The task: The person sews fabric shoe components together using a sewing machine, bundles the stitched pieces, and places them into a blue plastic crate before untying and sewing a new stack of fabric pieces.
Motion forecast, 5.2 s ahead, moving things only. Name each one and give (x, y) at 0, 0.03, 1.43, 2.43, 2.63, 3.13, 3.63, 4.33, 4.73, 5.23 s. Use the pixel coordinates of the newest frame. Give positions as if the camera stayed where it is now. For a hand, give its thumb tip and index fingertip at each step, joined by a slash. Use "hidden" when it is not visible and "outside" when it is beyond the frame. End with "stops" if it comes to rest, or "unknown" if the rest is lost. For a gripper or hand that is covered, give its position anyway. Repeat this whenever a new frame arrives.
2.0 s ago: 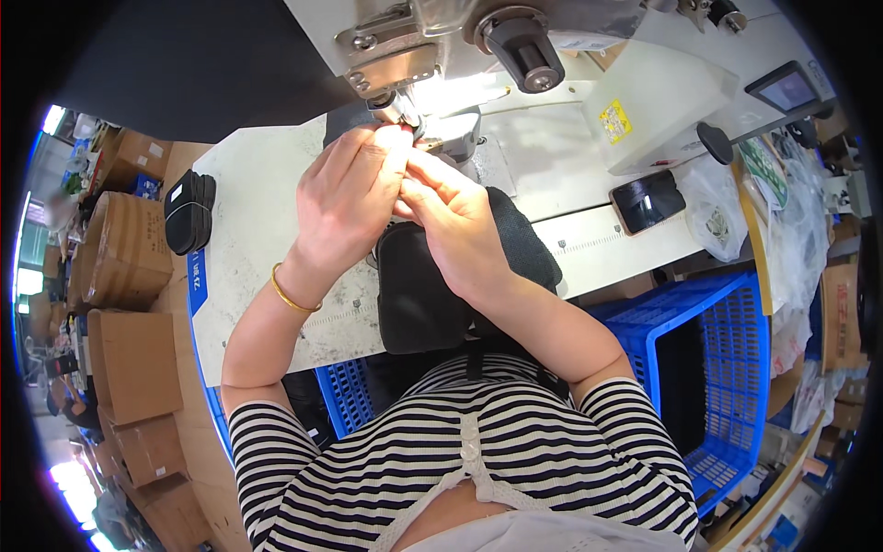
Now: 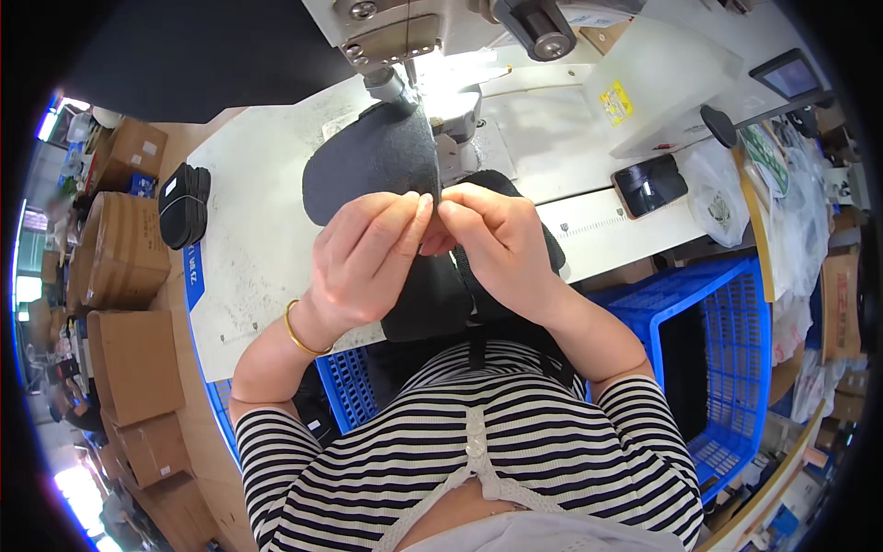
black fabric shoe tongue: (375, 166) (376, 166) (334, 126) (363, 159) (366, 160) (374, 148) (372, 127) hidden hidden hidden
left hand: (404, 217)/(421, 202) (404, 217)/(421, 202) (389, 141)/(400, 108) (377, 159)/(398, 123) (387, 165)/(405, 140) (400, 205)/(424, 159) (405, 164)/(411, 130) (364, 52)/(343, 38) (421, 265)/(389, 213) (417, 257)/(386, 204)
right hand: (440, 208)/(424, 224) (439, 208)/(424, 223) (433, 165)/(416, 179) (391, 177)/(376, 170) (405, 173)/(403, 189) (433, 177)/(416, 172) (428, 165)/(415, 158) (498, 239)/(522, 187) (509, 227)/(522, 190) (495, 224)/(516, 189)

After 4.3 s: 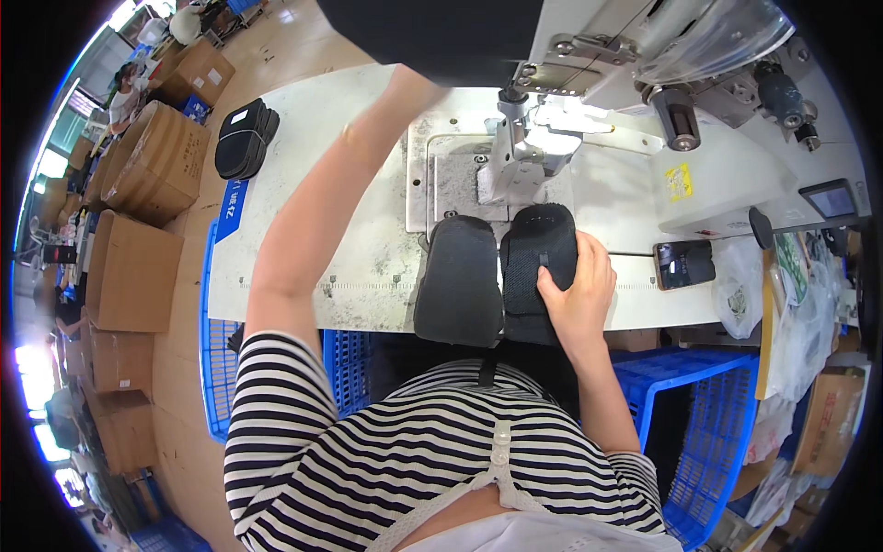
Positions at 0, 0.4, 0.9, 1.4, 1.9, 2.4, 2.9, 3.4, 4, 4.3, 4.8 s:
black fabric shoe tongue: (459, 280) (459, 280) (459, 280) (468, 305) (452, 278) (481, 226) (487, 175) (506, 149) (540, 155) (536, 138) (529, 130)
black mesh fabric piece: (537, 269) (537, 269) (537, 269) (501, 298) (461, 281) hidden hidden hidden hidden hidden hidden
left hand: (487, 63)/(469, 42) (469, 273)/(462, 215) (469, 264)/(462, 206) (491, 251)/(484, 202) (509, 246)/(510, 215) (457, 199)/(445, 174) (466, 147)/(450, 124) (477, 97)/(471, 91) (500, 188)/(504, 152) (486, 189)/(513, 164) (480, 186)/(508, 161)
right hand: (543, 273)/(580, 234) (557, 265)/(582, 236) (546, 258)/(575, 233) (582, 248)/(604, 215) (575, 237)/(566, 221) (530, 270)/(532, 262) (528, 240)/(516, 252) (539, 181)/(526, 206) (530, 189)/(506, 187) (524, 189)/(500, 172) (510, 190)/(490, 161)

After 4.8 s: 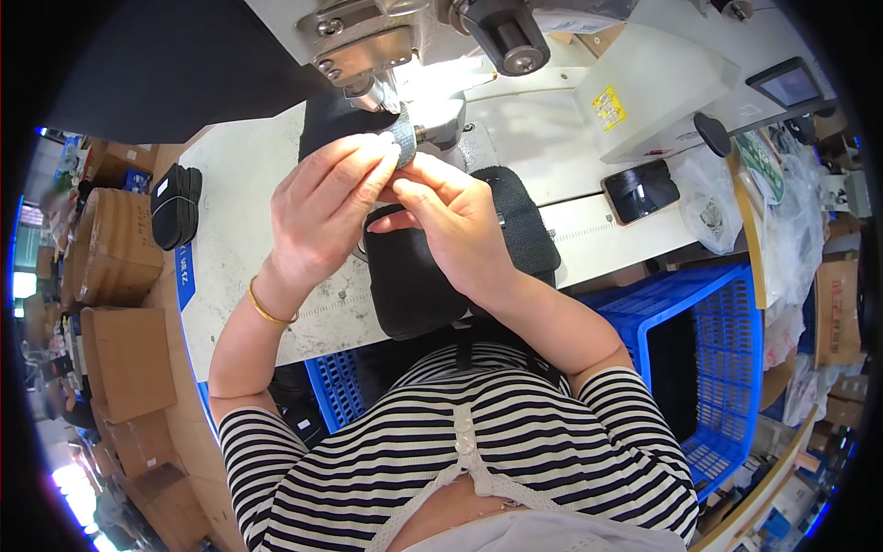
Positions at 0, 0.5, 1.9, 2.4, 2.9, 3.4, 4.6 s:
black fabric shoe tongue: (359, 127) (339, 117) (363, 171) (357, 162) (313, 138) (306, 131) (362, 169)
left hand: (371, 189)/(385, 154) (374, 164)/(387, 124) (382, 230)/(400, 206) (389, 216)/(402, 183) (380, 174)/(389, 138) (368, 148)/(381, 118) (383, 219)/(403, 178)
right hand: (398, 183)/(370, 160) (389, 183)/(371, 134) (424, 210)/(405, 223) (426, 194)/(409, 206) (414, 152)/(400, 172) (416, 172)/(398, 181) (405, 200)/(401, 214)

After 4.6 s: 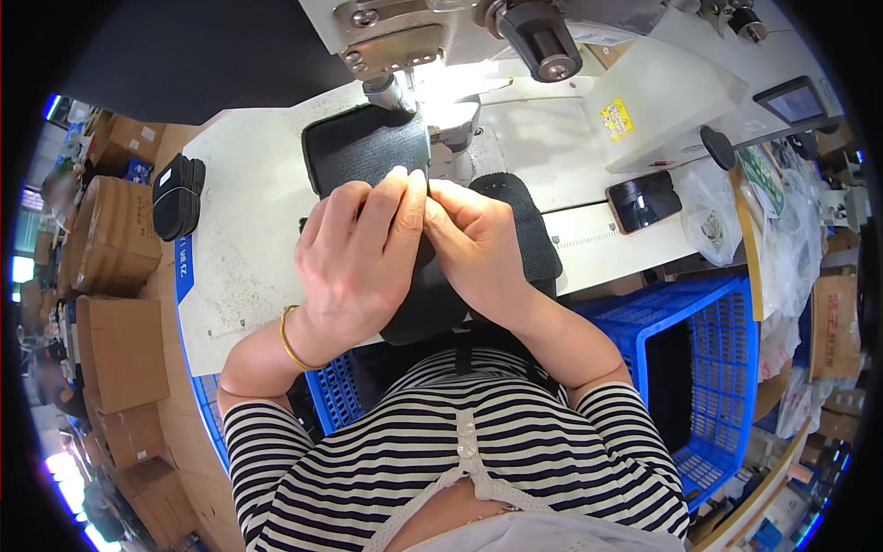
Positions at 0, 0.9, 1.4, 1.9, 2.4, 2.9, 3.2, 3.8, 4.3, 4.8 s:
black fabric shoe tongue: (425, 301) (425, 301) (425, 301) (413, 269) (381, 249) (369, 211) (368, 164) (395, 150) (394, 142) (391, 133)
black mesh fabric piece: (527, 237) (527, 237) (527, 237) (521, 208) hidden hidden hidden hidden hidden hidden
left hand: (393, 218)/(417, 177) (393, 197)/(382, 133) (317, 75)/(322, 65) (399, 249)/(380, 216) (369, 223)/(353, 188) (361, 189)/(346, 161) (361, 106)/(354, 85) (345, 90)/(320, 62) (389, 187)/(406, 158) (379, 198)/(396, 161)
right hand: (416, 200)/(411, 213) (441, 187)/(435, 189) (495, 236)/(527, 197) (543, 211)/(565, 183) (458, 251)/(459, 202) (456, 246)/(458, 233) (439, 176)/(424, 189) (430, 165)/(416, 168) (416, 202)/(391, 173) (402, 208)/(376, 165)

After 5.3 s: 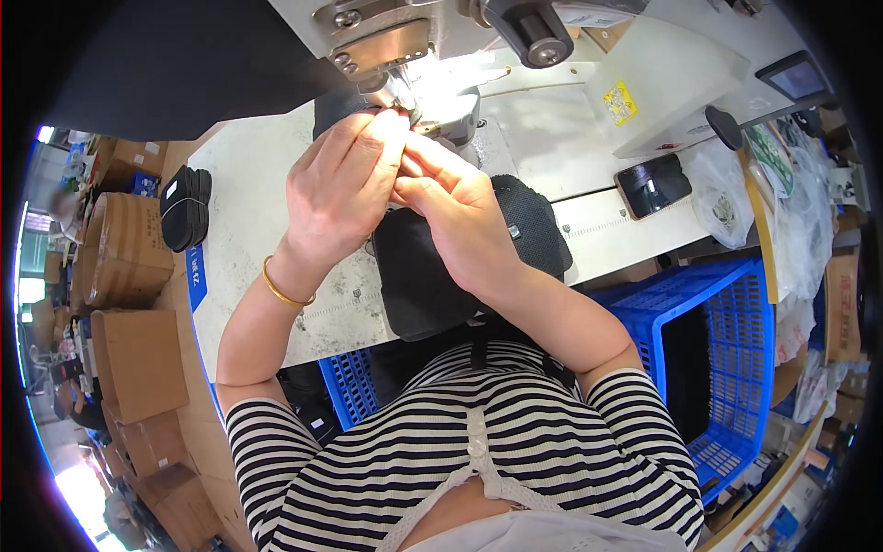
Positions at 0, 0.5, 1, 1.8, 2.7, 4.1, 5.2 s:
black fabric shoe tongue: (353, 116) (348, 117) (379, 147) (373, 165) (312, 135) (356, 143) (367, 137)
left hand: (386, 166)/(395, 129) (398, 154)/(403, 129) (366, 173)/(394, 141) (404, 235)/(422, 206) (380, 147)/(394, 121) (336, 160)/(347, 129) (404, 162)/(411, 130)
right hand: (396, 182)/(379, 125) (405, 187)/(389, 133) (412, 186)/(396, 147) (438, 209)/(427, 223) (432, 160)/(414, 170) (405, 176)/(398, 177) (425, 161)/(409, 170)

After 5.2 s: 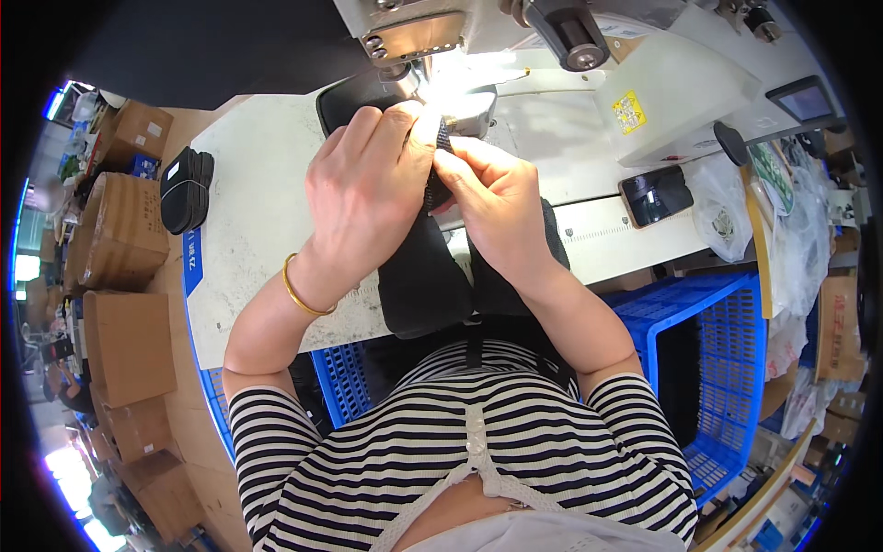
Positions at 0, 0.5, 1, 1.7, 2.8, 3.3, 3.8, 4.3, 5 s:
black fabric shoe tongue: (379, 127) (388, 144) hidden hidden hidden hidden hidden hidden hidden
black fabric shoe tongue: (425, 283) (425, 283) (425, 283) (428, 268) (380, 202) (385, 143) (392, 134) (393, 120) (375, 102)
black mesh fabric piece: (513, 269) (513, 269) (513, 269) (511, 243) hidden hidden hidden hidden hidden
left hand: (416, 154)/(426, 123) (311, 139)/(300, 108) (389, 135)/(358, 128) (425, 270)/(411, 224) (363, 184)/(343, 154) (378, 85)/(364, 75) (389, 130)/(371, 93) (390, 183)/(408, 151) (392, 164)/(413, 120)
right hand: (437, 155)/(420, 163) (509, 216)/(544, 175) (517, 236)/(554, 201) (522, 225)/(556, 197) (475, 239)/(473, 232) (449, 152)/(433, 167) (436, 152)/(422, 159) (432, 178)/(399, 160) (415, 160)/(391, 132)

